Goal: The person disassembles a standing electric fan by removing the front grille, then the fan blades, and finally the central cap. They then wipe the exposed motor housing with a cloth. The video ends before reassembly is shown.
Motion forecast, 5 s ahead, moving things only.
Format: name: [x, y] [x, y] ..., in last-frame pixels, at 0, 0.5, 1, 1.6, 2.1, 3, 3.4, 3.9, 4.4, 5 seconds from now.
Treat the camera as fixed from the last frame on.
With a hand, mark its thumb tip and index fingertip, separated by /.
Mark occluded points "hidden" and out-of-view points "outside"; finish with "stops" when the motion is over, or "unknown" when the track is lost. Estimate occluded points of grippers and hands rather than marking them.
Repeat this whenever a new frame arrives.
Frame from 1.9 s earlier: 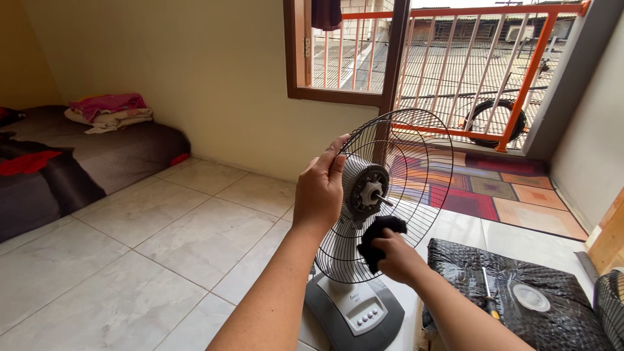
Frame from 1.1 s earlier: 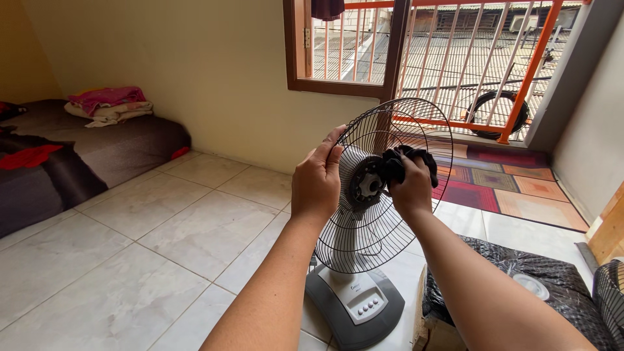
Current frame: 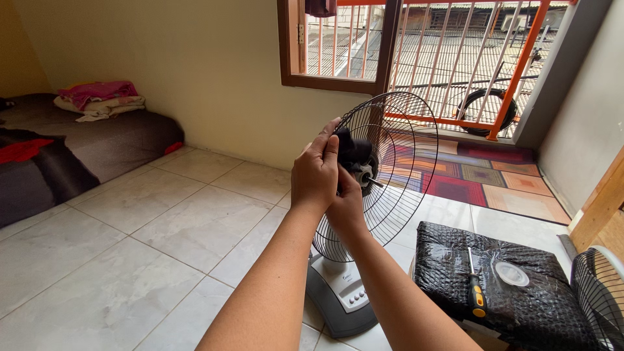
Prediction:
black cloth: [353, 153] [347, 225] [417, 175] [359, 221] [352, 127] [337, 198] [390, 131] [339, 214] [378, 121] [418, 131]
right hand: [315, 182]/[319, 161] [349, 248]/[337, 231] [414, 184]/[419, 159] [348, 235]/[352, 226] [365, 111]/[366, 107] [319, 219]/[329, 202] [390, 140]/[395, 130] [326, 221]/[336, 226] [380, 113]/[393, 104] [415, 138]/[421, 119]

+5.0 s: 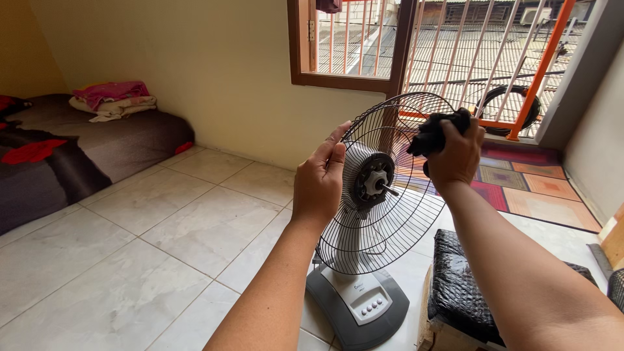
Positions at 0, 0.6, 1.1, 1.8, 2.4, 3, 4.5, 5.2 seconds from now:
black cloth: [437, 135] [406, 196] [414, 186] [399, 207] [385, 207] [384, 229] [374, 134] [341, 238]
right hand: [433, 143]/[440, 122] [394, 216]/[404, 207] [391, 189]/[394, 178] [396, 214]/[395, 206] [384, 219]/[391, 201] [395, 226]/[398, 234] [353, 149]/[347, 138] [321, 246]/[329, 252]

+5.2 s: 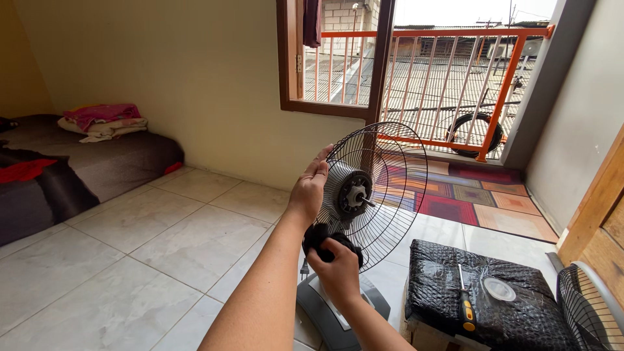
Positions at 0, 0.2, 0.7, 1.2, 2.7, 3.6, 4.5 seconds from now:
black cloth: [330, 244] [338, 248] [320, 244] [335, 175] [416, 173] [406, 168] [379, 224]
right hand: [312, 250]/[319, 256] [317, 261]/[326, 256] [311, 247]/[320, 240] [334, 163]/[337, 158] [402, 177]/[405, 166] [409, 164]/[405, 165] [380, 243]/[376, 232]

